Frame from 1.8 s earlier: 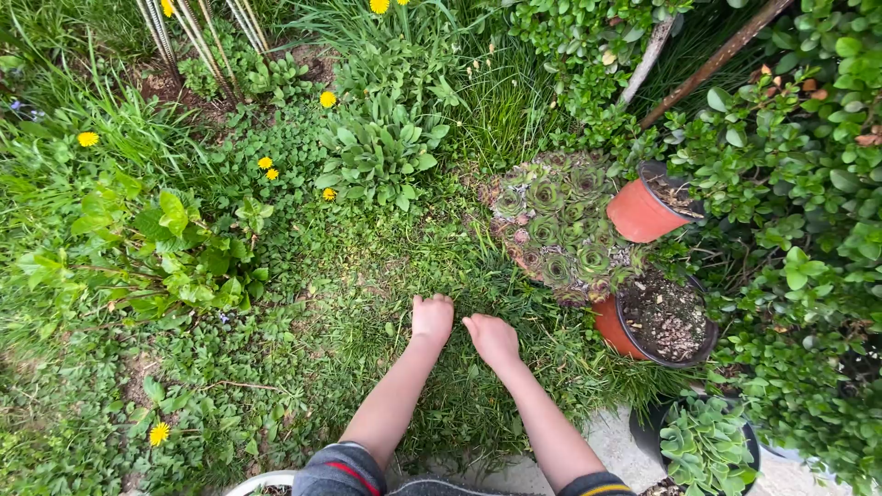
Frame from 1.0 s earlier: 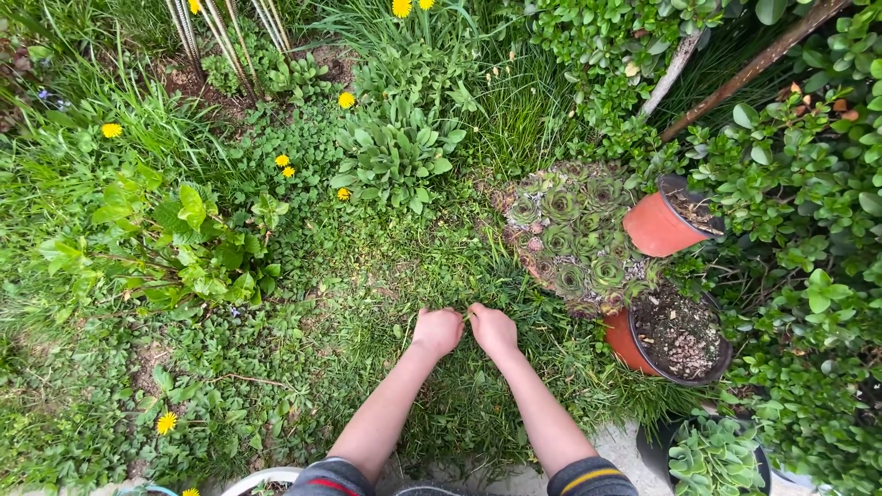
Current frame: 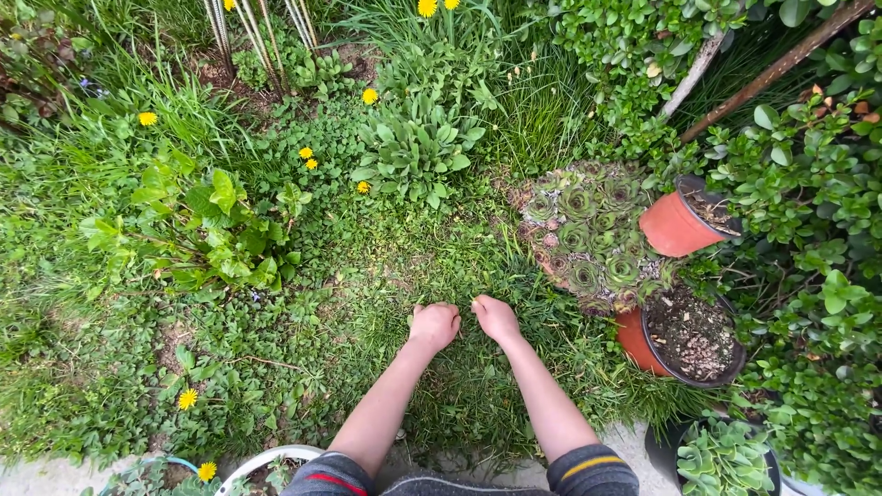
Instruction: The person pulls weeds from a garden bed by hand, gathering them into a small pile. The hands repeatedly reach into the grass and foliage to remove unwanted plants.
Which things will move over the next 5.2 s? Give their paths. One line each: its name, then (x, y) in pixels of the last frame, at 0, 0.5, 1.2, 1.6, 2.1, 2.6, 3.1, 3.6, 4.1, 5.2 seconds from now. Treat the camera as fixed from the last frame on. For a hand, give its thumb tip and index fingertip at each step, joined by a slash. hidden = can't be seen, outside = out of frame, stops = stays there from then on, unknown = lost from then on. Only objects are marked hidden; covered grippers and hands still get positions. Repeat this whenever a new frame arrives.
clump of pulled grass and weeds: (474, 304) (467, 359) (492, 295) (483, 344) (475, 314) (469, 347) (474, 333) (474, 326) (465, 343) (438, 337)
left hand: (459, 320)/(455, 324) (479, 317)/(466, 306) (467, 325)/(463, 329) (480, 315)/(465, 305) (470, 330)/(465, 334) (468, 329)/(459, 310) (460, 335)/(456, 338) (460, 345)/(453, 323) (452, 354)/(445, 357) (436, 352)/(436, 356)
right hand: (472, 303)/(472, 307) (468, 361)/(465, 367) (486, 297)/(488, 302) (479, 344)/(484, 354) (477, 318)/(474, 304) (466, 350)/(468, 355) (477, 341)/(475, 318) (476, 335)/(478, 339) (467, 350)/(469, 318) (451, 356)/(440, 329)

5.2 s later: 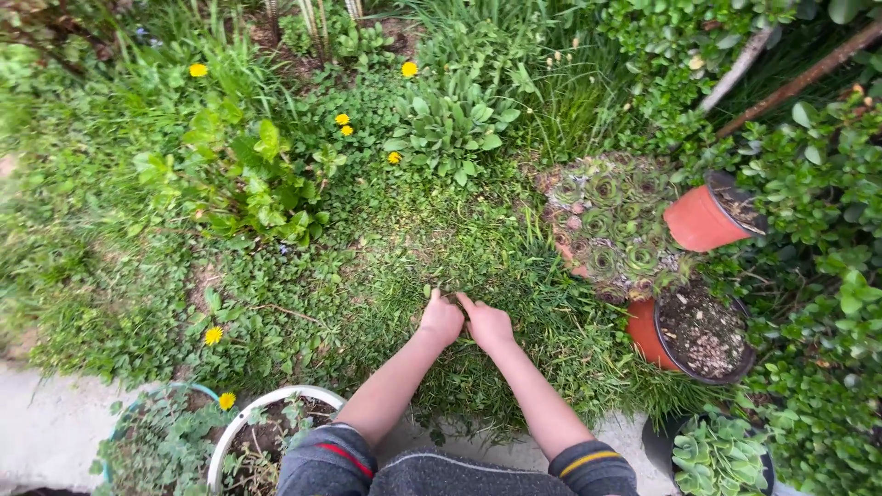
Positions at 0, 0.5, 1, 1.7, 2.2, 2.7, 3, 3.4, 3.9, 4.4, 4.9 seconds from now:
clump of pulled grass and weeds: (458, 303) (448, 347) (433, 317) (438, 340) (428, 304) (427, 315) (429, 316) (432, 276) (428, 298) (406, 323) (400, 266)
left hand: (453, 318)/(452, 322) (428, 305)/(427, 298) (424, 335)/(426, 337) (416, 303)/(415, 300) (428, 330)/(425, 338) (419, 299)/(414, 294) (437, 290)/(421, 274) (419, 293)/(417, 300) (424, 280)/(415, 280) (400, 282)/(385, 271) (392, 284)/(390, 293)
right hand: (468, 322)/(461, 295) (449, 355)/(454, 356) (429, 320)/(456, 314) (436, 349)/(444, 348) (417, 313)/(441, 302) (422, 319)/(432, 334) (434, 325)/(432, 325) (425, 282)/(446, 279) (425, 304)/(440, 309) (411, 332)/(405, 327) (395, 274)/(409, 263)

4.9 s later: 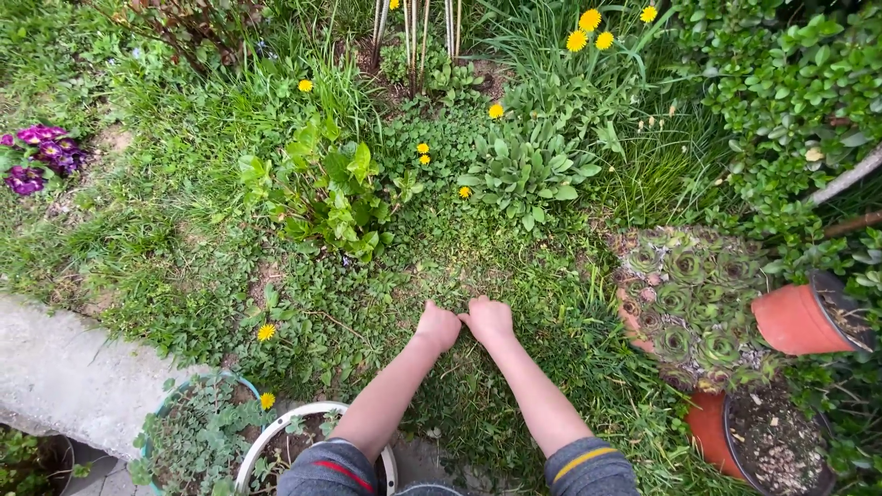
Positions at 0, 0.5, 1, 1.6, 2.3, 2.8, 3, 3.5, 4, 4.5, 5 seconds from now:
clump of pulled grass and weeds: (464, 310) (454, 336) (467, 269) (445, 219) (460, 237) (456, 228) (459, 230) (464, 234) (476, 254) (479, 233) (478, 252)
left hand: (452, 326)/(447, 334) (443, 324)/(443, 322) (442, 264)/(437, 265) (437, 218)/(435, 222) (458, 222)/(459, 228) (446, 244)/(438, 244) (445, 250)/(446, 255) (453, 263)/(450, 272) (480, 253)/(466, 238) (481, 269)/(472, 273) (481, 256)/(464, 247)
right hand: (458, 318)/(474, 309) (458, 345)/(463, 351) (467, 273)/(468, 270) (446, 214)/(448, 215) (459, 235)/(458, 247) (452, 235)/(463, 223) (453, 235)/(464, 232) (464, 238)/(470, 247) (475, 256)/(483, 270) (468, 235)/(491, 247) (482, 257)/(486, 263)

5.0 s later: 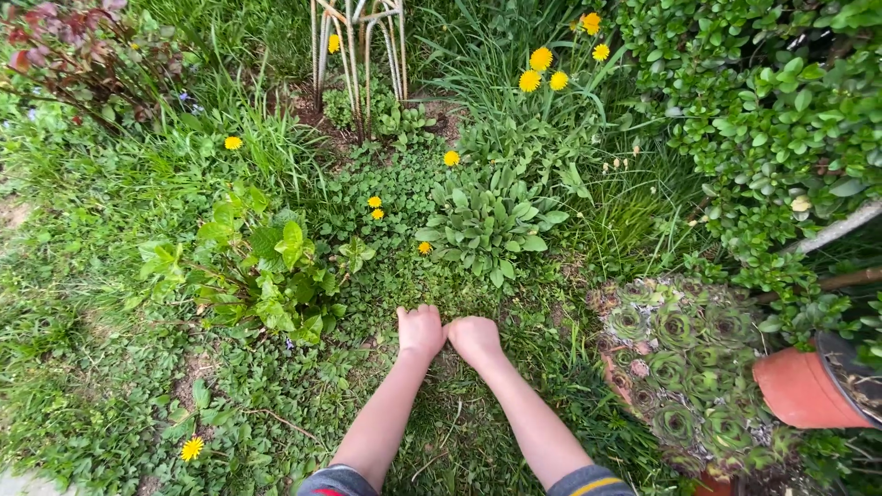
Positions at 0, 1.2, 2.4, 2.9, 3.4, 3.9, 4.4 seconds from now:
clump of pulled grass and weeds: (448, 327) (467, 313) (473, 318) (471, 332) (486, 330) (473, 321) (481, 361)
left hand: (451, 328)/(431, 319) (447, 327)/(443, 330) (481, 350)/(479, 356) (465, 337)/(442, 326) (451, 343)/(448, 349) (479, 362)/(461, 353) (466, 349)/(459, 356)
right hand: (452, 333)/(458, 338) (471, 319)/(475, 326) (470, 316)/(494, 326) (477, 339)/(482, 348) (483, 337)/(494, 342) (467, 324)/(479, 332) (480, 370)/(485, 373)

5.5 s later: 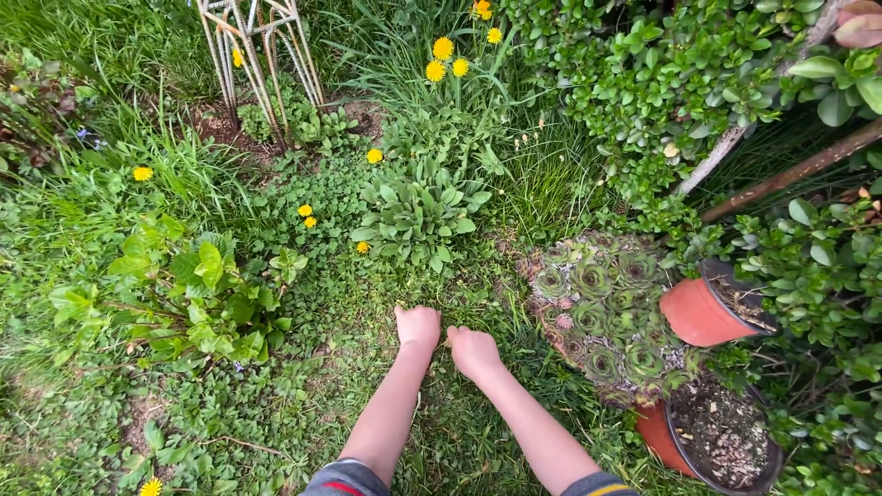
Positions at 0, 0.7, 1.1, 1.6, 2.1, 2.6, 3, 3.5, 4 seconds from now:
clump of pulled grass and weeds: (448, 338) (457, 311) (450, 355) (472, 307) (462, 298) (447, 325) (456, 303) (455, 302) (453, 311)
left hand: (443, 317)/(429, 327) (438, 342)/(433, 350) (456, 330)/(442, 328) (461, 321)/(456, 329) (448, 335)/(447, 325) (440, 312)/(439, 313) (456, 343)/(454, 345) (430, 320)/(433, 318) (433, 306)/(428, 310)
right hand: (452, 341)/(454, 345) (463, 310)/(469, 318) (451, 360)/(460, 367) (471, 315)/(482, 305) (458, 303)/(474, 300) (445, 321)/(453, 333) (448, 309)/(467, 309) (459, 304)/(460, 311) (458, 315)/(459, 321)

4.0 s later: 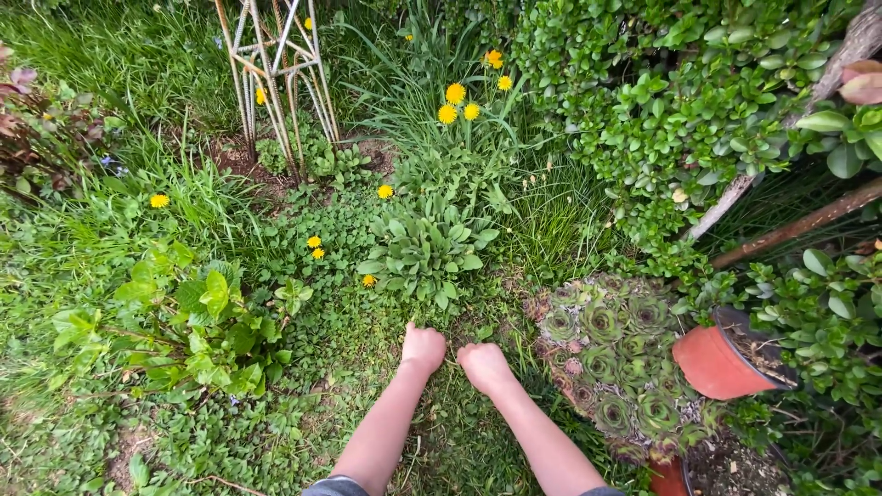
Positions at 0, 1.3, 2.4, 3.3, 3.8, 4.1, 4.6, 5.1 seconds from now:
clump of pulled grass and weeds: (460, 353) (443, 342) (439, 348) (450, 364) (438, 376) (457, 387) (469, 367) (473, 361)
left hand: (440, 347)/(434, 351) (432, 355)/(414, 348) (427, 390)/(417, 397) (435, 374)/(430, 381) (447, 393)/(437, 404) (455, 375)/(437, 366) (445, 365)/(444, 373) (468, 399)/(454, 395)
right hand: (466, 358)/(467, 364) (446, 348)/(454, 359) (425, 361)/(452, 359) (443, 372)/(460, 368) (438, 376)/(450, 380) (454, 394)/(462, 403) (459, 374)/(482, 362) (477, 365)/(481, 375)

